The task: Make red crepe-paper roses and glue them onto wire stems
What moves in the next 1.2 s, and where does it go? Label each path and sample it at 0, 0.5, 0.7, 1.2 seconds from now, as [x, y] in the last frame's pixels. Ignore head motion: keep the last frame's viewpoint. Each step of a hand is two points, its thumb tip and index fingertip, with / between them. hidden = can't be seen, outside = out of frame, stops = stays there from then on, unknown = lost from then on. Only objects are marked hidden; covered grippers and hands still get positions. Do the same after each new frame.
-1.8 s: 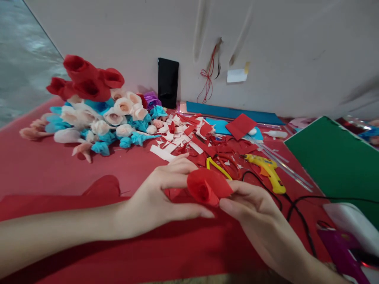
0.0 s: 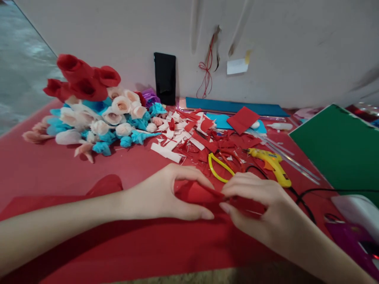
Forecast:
left hand: [210, 215]/[217, 196] [208, 202]/[211, 197] [207, 205]/[216, 200] [208, 207]/[214, 202]
right hand: [225, 202]/[222, 206] [226, 203]/[223, 209] [224, 205]/[224, 215] [224, 204]/[220, 212]

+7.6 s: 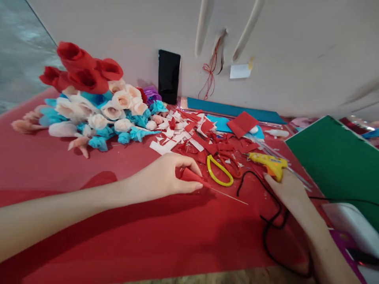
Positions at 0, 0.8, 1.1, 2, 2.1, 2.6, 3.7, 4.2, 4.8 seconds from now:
red crepe-paper rose on a stem: [189, 175] [190, 197] [187, 196] [189, 192] [189, 191] [189, 192] [189, 189] [188, 191] [190, 194]
left hand: [202, 184]/[198, 182] [201, 201]/[208, 199] [204, 204]/[207, 200] [205, 196]/[207, 197] [202, 196]/[206, 196] [206, 200]/[208, 196] [207, 196]/[210, 194] [205, 199]/[210, 195] [205, 204]/[211, 201]
right hand: [265, 169]/[269, 168] [218, 210]/[219, 194] [217, 203]/[218, 202] [223, 210]/[209, 207] [224, 216]/[208, 212] [232, 200]/[219, 194] unknown

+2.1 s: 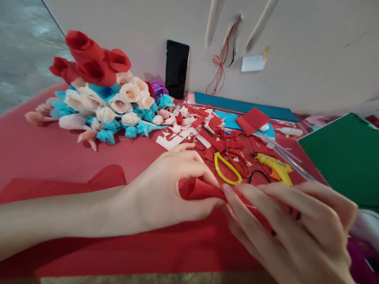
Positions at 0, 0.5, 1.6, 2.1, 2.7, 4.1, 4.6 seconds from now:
left hand: [214, 196]/[218, 195] [218, 200]/[220, 196] [220, 196]/[222, 193] [217, 199]/[222, 195] [217, 204]/[223, 201] [222, 204]/[224, 199] [220, 206]/[222, 202]
right hand: [237, 218]/[221, 213] [248, 202]/[234, 194] unknown

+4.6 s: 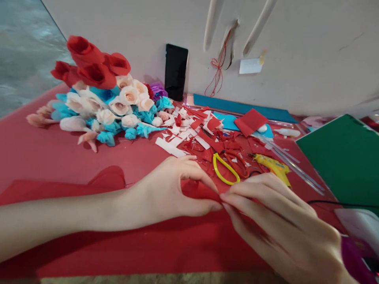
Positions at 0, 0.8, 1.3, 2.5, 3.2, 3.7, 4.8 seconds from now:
red crepe-paper rose on a stem: [200, 190] [200, 190] [199, 168] [191, 128] [211, 124] [250, 130] [300, 129]
left hand: [217, 205]/[219, 201] [218, 203]/[221, 196] [211, 180]/[212, 174] [207, 164]/[207, 168] [216, 176]/[213, 184] [217, 189]/[214, 192] [214, 180]/[206, 187]
right hand: [233, 204]/[226, 206] [259, 163]/[257, 165] [241, 162]/[235, 170] [215, 185]/[209, 200] [220, 174]/[213, 176] [224, 172]/[222, 175] [235, 163]/[220, 159]

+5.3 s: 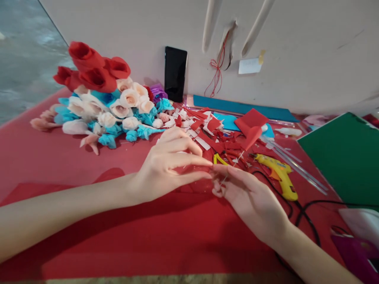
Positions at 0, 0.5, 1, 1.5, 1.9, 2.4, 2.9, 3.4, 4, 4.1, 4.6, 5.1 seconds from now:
red crepe-paper rose on a stem: [253, 137] [244, 142] [249, 142] [236, 141] [236, 142] [235, 144] [239, 141] [250, 134] [291, 123] [318, 117] [328, 116] [322, 115]
left hand: [209, 172]/[212, 166] [206, 166]/[205, 171] [207, 166]/[207, 167] [199, 147]/[193, 157] [203, 158]/[202, 160] [202, 162]/[205, 166] [202, 157]/[202, 159] [201, 164]/[209, 166] [227, 180]/[229, 187] [224, 175]/[226, 180] [206, 152]/[204, 154] [209, 152]/[200, 154]
right hand: [228, 167]/[213, 168] [223, 171]/[208, 173] [231, 167]/[215, 168] [234, 165]/[234, 178] [235, 164]/[238, 179] [234, 164]/[238, 177] [237, 162]/[240, 177] [240, 157]/[245, 170] [258, 153]/[255, 169] [267, 150]/[261, 165] [280, 145]/[274, 159] [275, 145]/[269, 160]

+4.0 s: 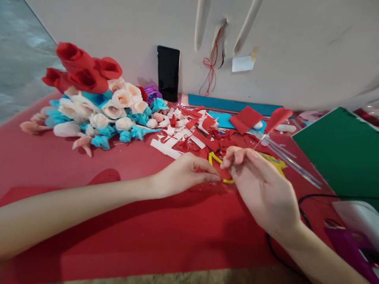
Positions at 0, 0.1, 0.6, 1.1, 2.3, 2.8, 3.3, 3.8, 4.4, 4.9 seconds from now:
red crepe-paper rose on a stem: [277, 118] [301, 111] [311, 110] [305, 109] [279, 102] [272, 96] [312, 103] [317, 110] [323, 107] [323, 106]
left hand: [220, 177]/[222, 184] [217, 172]/[219, 177] [200, 150]/[198, 152] [202, 151]/[194, 153] [190, 124]/[192, 134] [257, 187]/[249, 173] [248, 177]/[242, 184] [242, 172]/[243, 177] [237, 160]/[237, 164] [210, 134]/[211, 141]
right hand: [248, 149]/[243, 165] [256, 146]/[249, 160] [269, 141]/[262, 154] [264, 141]/[257, 155] [286, 137]/[301, 155] [292, 140]/[306, 164] [295, 141]/[306, 168] [307, 138]/[312, 163] [312, 137]/[316, 165] [307, 138]/[316, 166]

